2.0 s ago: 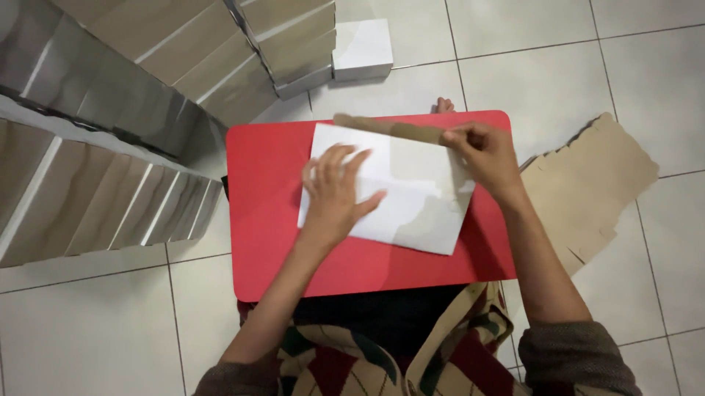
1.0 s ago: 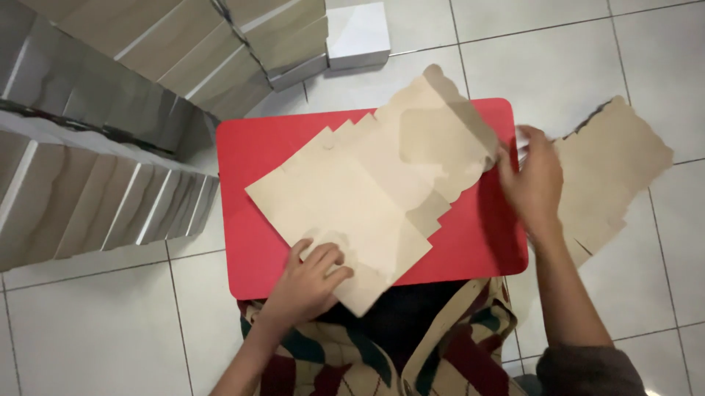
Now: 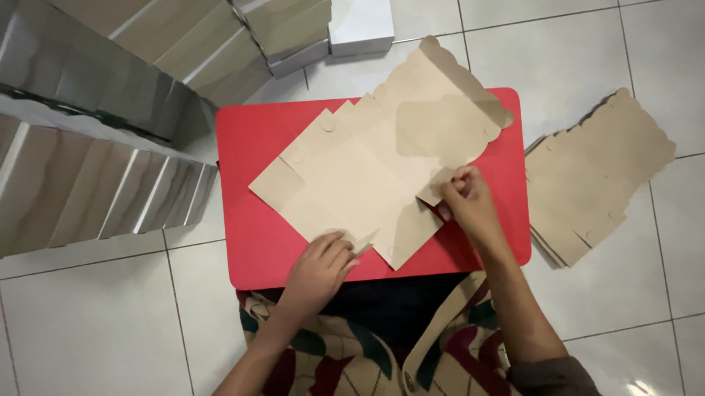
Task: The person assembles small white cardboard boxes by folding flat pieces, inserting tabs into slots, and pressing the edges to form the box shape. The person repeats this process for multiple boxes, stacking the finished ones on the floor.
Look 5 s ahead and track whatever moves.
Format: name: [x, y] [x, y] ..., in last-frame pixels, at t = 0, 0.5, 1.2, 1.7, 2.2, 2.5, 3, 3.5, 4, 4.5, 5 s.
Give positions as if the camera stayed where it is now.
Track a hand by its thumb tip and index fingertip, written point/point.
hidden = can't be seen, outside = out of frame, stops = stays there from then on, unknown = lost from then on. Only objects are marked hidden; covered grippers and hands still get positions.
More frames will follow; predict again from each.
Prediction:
white cardboard box with brown interior: [374, 165] [370, 152] [335, 148] [362, 139] [361, 131] [348, 135] [346, 141] [355, 142] [380, 96] [390, 89] [379, 94]
left hand: [358, 262]/[353, 256] [369, 231]/[373, 215] [386, 194]/[385, 186] [415, 152]/[392, 142] [396, 149]/[393, 147] [421, 145]/[413, 150] [400, 157]/[388, 137] [407, 156]/[390, 133] [410, 153]/[405, 117] [420, 236]/[413, 159] [378, 204]/[379, 197]
right hand: [443, 185]/[453, 177] [414, 183]/[426, 179] [396, 238]/[390, 207] [449, 188]/[462, 168] [434, 158]/[446, 173] [427, 151]/[437, 171] [429, 147]/[418, 155] [407, 157]/[417, 149] [417, 154]/[435, 132] [429, 131]/[440, 126] [423, 150]/[421, 160]

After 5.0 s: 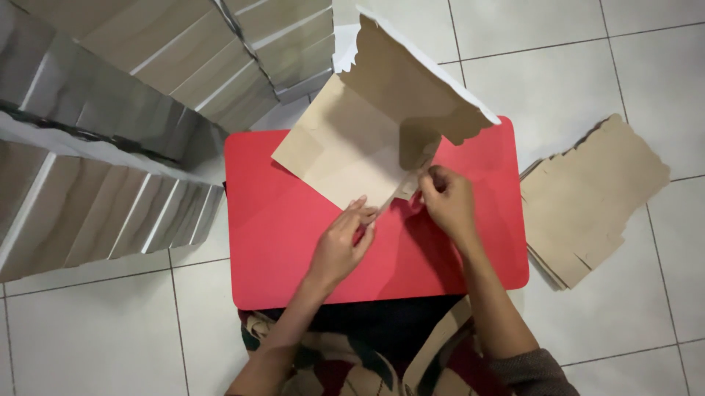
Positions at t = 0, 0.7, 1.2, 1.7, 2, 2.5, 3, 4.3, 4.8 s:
white cardboard box with brown interior: [377, 123] [341, 170] [339, 157] [347, 146] [347, 149] [408, 211] [430, 227] [375, 225] [363, 164]
left hand: [375, 227]/[376, 221] [389, 201]/[368, 183] [382, 184]/[375, 170] [381, 192]/[387, 187] [381, 203]/[375, 202] [379, 237]/[383, 211] [342, 214]/[347, 195] [333, 274]/[392, 196] [382, 182]/[386, 165]
right hand: [419, 175]/[418, 185] [405, 197]/[407, 197] [403, 190]/[405, 184] [391, 198]/[394, 200] [446, 185]/[462, 165] [498, 187]/[459, 121] [525, 228]/[488, 115] [396, 259]/[404, 194] [395, 259]/[426, 170]

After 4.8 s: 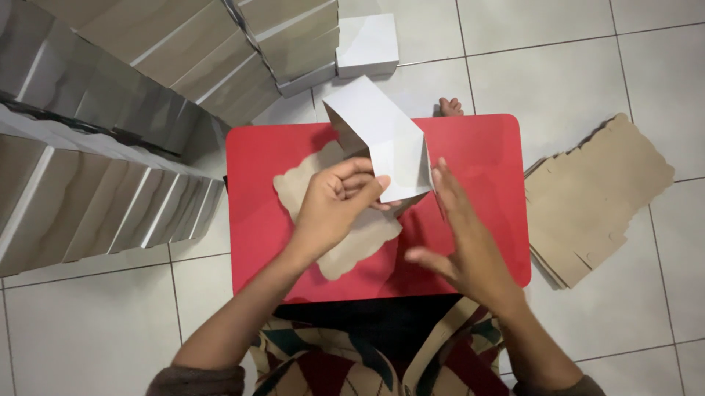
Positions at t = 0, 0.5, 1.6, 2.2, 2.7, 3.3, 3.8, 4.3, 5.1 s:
white cardboard box with brown interior: [369, 165] [362, 162] [367, 175] [355, 189] [359, 167] [336, 207] [330, 205] [330, 197] [335, 187]
left hand: [389, 183]/[392, 166] [382, 194]/[382, 184] [393, 204]/[395, 190] [393, 209]/[392, 188] [385, 196]/[381, 190] [391, 226]/[373, 170] [373, 217]/[366, 199] [368, 222]/[360, 202] [380, 224]/[374, 204]
right hand: [400, 261]/[433, 172] [437, 207]/[442, 207] [411, 208]/[413, 211] [404, 203]/[406, 202] [378, 215]/[419, 186] [385, 207]/[392, 174] [389, 213]/[390, 211] [384, 208]/[383, 207] [379, 216]/[378, 209]

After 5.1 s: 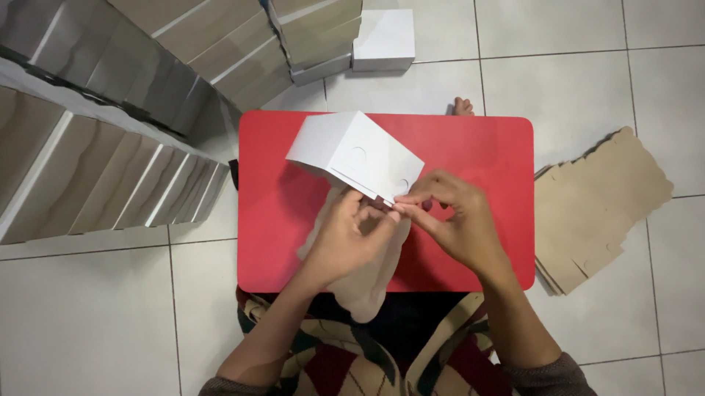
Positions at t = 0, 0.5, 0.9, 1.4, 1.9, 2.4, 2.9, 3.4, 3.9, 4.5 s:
white cardboard box with brown interior: [355, 176] [385, 170] [414, 166] [412, 183] [415, 189] [415, 183] [413, 179] [408, 189] [381, 154] [374, 153]
left hand: [398, 216]/[392, 196] [402, 184]/[383, 141] [382, 253]/[376, 220] [397, 232]/[380, 238] [398, 223]/[399, 211] [396, 248]/[408, 205] [404, 249]/[399, 161] [404, 227]/[414, 203] [416, 215]/[404, 158] [420, 200]/[423, 191]
right hand: [398, 208]/[398, 201] [389, 244]/[392, 225] [432, 213]/[440, 204] [414, 231]/[417, 227] [426, 232]/[428, 234] [430, 205]/[415, 213] [412, 215]/[412, 193] [502, 159]/[498, 122] [445, 205]/[453, 208] [426, 199]/[439, 204]

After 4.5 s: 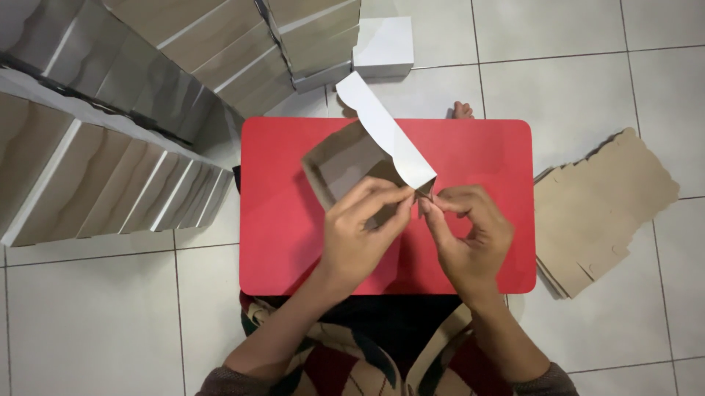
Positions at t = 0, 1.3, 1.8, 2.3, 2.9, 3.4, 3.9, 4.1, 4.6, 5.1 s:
white cardboard box with brown interior: [369, 154] [365, 153] [378, 154] [391, 176] [389, 179] [391, 179] [388, 178] [387, 178] [390, 170] [386, 167]
left hand: [414, 199]/[416, 191] [385, 209]/[411, 191] [329, 135]/[323, 77] [335, 227]/[367, 174] [362, 227]/[380, 165] [356, 237]/[385, 176] [391, 225]/[419, 167] [408, 225]/[426, 166] [419, 213]/[440, 154] [427, 215]/[448, 158]
right hand: [421, 199]/[433, 204] [402, 198]/[439, 172] [453, 138]/[446, 118] [449, 183]/[450, 170] [432, 215]/[452, 179] [435, 210]/[442, 195] [430, 208]/[434, 202] [427, 208]/[432, 201] [432, 206]/[436, 198] [426, 203]/[430, 197]

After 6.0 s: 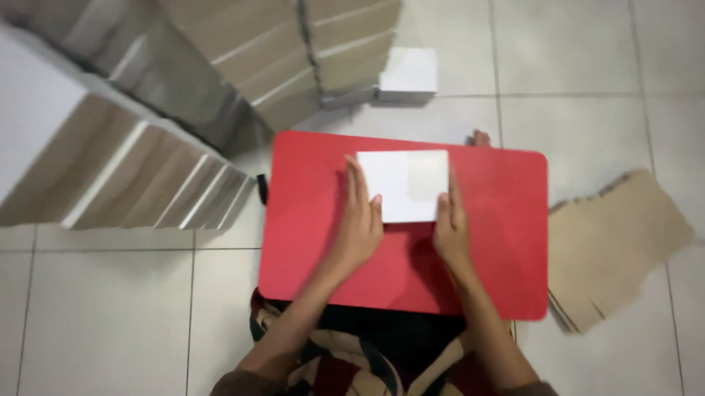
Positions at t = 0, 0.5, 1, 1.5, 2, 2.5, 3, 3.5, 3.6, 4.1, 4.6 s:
white cardboard box with brown interior: [402, 187] [391, 192] outside outside outside outside hidden hidden hidden hidden hidden
flat brown cardboard box blank: [614, 247] [614, 247] [614, 247] [614, 247] [614, 247] [614, 247] [614, 247] [614, 247] [614, 247] [654, 273] [650, 269]
left hand: [376, 199]/[357, 163] [369, 207]/[346, 175] outside outside outside [358, 257]/[365, 221] [455, 329]/[483, 299] [539, 324]/[546, 323] [541, 315]/[548, 311] [527, 282]/[541, 279] [528, 277]/[543, 276]
right hand: [445, 195]/[452, 170] [444, 203]/[447, 189] outside outside outside [332, 216]/[326, 184] [507, 301]/[519, 281] [570, 348]/[598, 346] [563, 340]/[598, 346] [570, 316]/[606, 331] [584, 316]/[590, 320]

